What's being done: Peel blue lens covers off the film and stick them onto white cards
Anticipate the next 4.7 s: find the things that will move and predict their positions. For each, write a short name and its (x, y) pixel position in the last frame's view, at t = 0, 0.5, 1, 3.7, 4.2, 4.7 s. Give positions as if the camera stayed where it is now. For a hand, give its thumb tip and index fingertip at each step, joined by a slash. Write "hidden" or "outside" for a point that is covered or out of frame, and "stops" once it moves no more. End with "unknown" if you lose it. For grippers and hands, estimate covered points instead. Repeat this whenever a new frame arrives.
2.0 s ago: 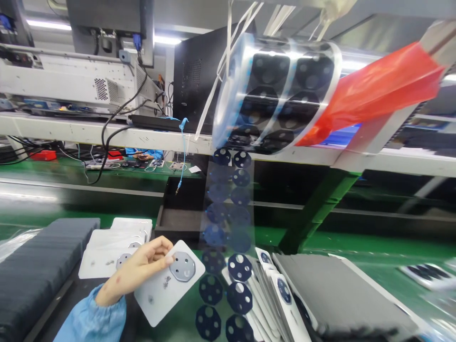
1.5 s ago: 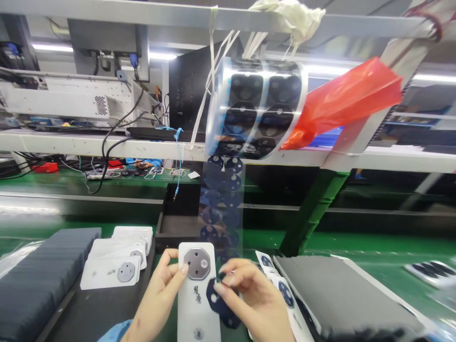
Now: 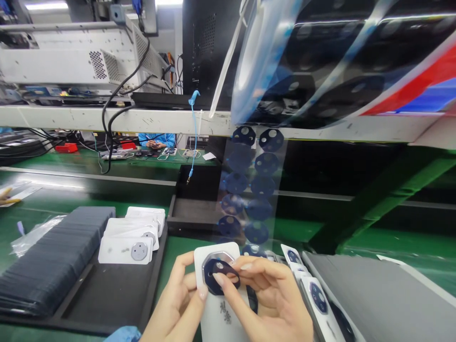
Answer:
white card with round camera ring: (221, 299) (219, 299) (221, 303) (336, 325) stops
white card with round camera ring: (125, 251) (125, 251) (125, 251) (130, 248) (153, 262) (182, 323)
blue round lens cover: (220, 276) (219, 273) (220, 279) (323, 303) stops
clear film strip of blue lens covers: (247, 209) (247, 209) (247, 209) (247, 209) (247, 209) (244, 229)
left hand: (208, 279)/(209, 253) (213, 278)/(207, 261) (225, 283)/(203, 284) (140, 236)/(133, 238) (158, 232)/(161, 232) (205, 300)/(200, 301)
right hand: (225, 275)/(243, 273) (221, 276)/(228, 276) (215, 266)/(221, 256) (280, 319)/(271, 292) (256, 304)/(251, 281) (225, 295)/(218, 268)

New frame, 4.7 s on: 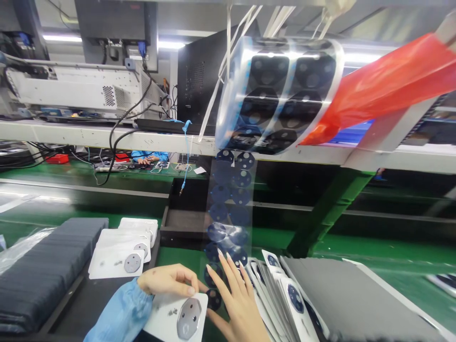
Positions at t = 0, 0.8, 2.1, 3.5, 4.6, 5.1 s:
white card with round camera ring: (176, 317) (187, 299) (227, 287) (230, 293) (230, 294) (222, 287)
blue round lens cover: (213, 299) hidden (227, 265) (230, 271) (227, 270) (220, 263)
clear film strip of blue lens covers: (229, 233) (219, 215) (225, 215) stops
left hand: (196, 294)/(192, 300) (201, 261)/(194, 271) (216, 262)/(209, 264) (224, 268)/(217, 274) (230, 275)/(209, 276) (221, 259)/(210, 267)
right hand: (214, 296)/(207, 269) (214, 282)/(200, 274) (233, 260)/(245, 271) (234, 265)/(249, 275) (225, 261)/(228, 257) (210, 293)/(231, 249)

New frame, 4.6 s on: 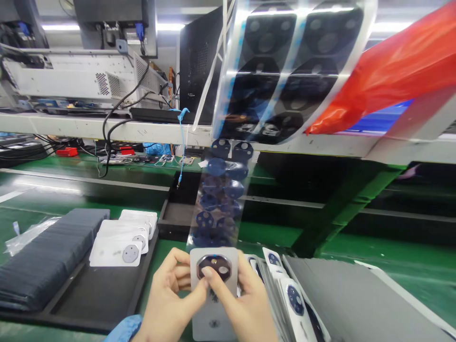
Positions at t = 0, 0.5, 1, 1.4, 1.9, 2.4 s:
white card with round camera ring: (214, 294) (210, 285) (302, 323) (296, 304) hidden hidden
blue round lens cover: (214, 269) (210, 260) (295, 296) hidden hidden hidden
left hand: (216, 275)/(195, 274) (209, 257)/(199, 264) unknown
right hand: (213, 260)/(218, 255) (199, 289)/(223, 246) (311, 327)/(298, 293) (276, 301)/(289, 283) (280, 302)/(291, 273) (284, 299)/(291, 271)

